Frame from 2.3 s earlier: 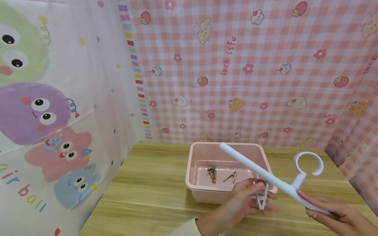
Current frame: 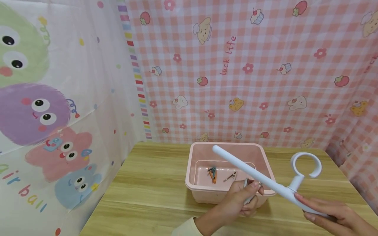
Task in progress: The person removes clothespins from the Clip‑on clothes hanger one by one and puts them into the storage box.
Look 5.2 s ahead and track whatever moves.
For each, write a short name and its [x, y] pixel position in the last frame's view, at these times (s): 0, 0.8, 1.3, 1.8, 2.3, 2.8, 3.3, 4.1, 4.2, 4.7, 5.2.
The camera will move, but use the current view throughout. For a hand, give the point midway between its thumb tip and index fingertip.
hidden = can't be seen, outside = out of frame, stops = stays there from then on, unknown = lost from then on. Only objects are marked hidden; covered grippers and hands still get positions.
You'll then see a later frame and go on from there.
pale grey clothespin: [248, 191] [246, 186] [248, 185] [247, 185] [246, 185] [247, 189] [246, 184] [246, 186] [245, 186] [246, 189] [246, 182]

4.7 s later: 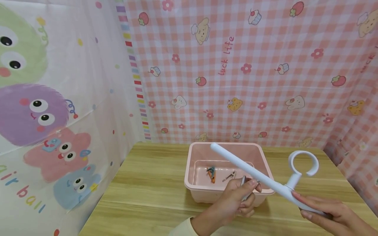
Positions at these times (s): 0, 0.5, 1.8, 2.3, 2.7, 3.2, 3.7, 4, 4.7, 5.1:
white plastic clothes hanger: [285, 191] hidden [283, 191] [284, 192] [290, 193] [300, 193] [303, 194] [301, 193] stops
pale grey clothespin: [245, 188] [244, 182] [255, 189] [254, 187] [245, 184] [222, 162] [216, 135] [214, 126] [216, 128] [218, 181]
left hand: [254, 185] [254, 183] [250, 183] [252, 181] [246, 180] [223, 162] [215, 138] [213, 127] [215, 130] [222, 128]

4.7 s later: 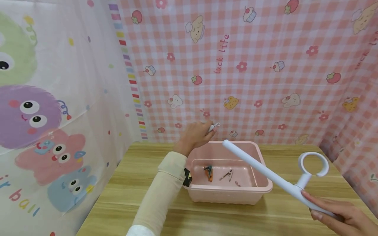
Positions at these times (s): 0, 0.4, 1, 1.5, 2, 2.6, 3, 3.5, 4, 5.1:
white plastic clothes hanger: [295, 191] [295, 191] [294, 191] [294, 191] [294, 192] [298, 195] [296, 197] [290, 193] [278, 196] [237, 232]
pale grey clothespin: [212, 127] [215, 180] stops
left hand: [211, 129] [218, 127] [218, 126] [201, 131] [179, 137] [171, 147] [174, 148] stops
right hand: [302, 198] [303, 198] [301, 198] [300, 197] [300, 198] [303, 200] [302, 204] [295, 200] [282, 205] [246, 232]

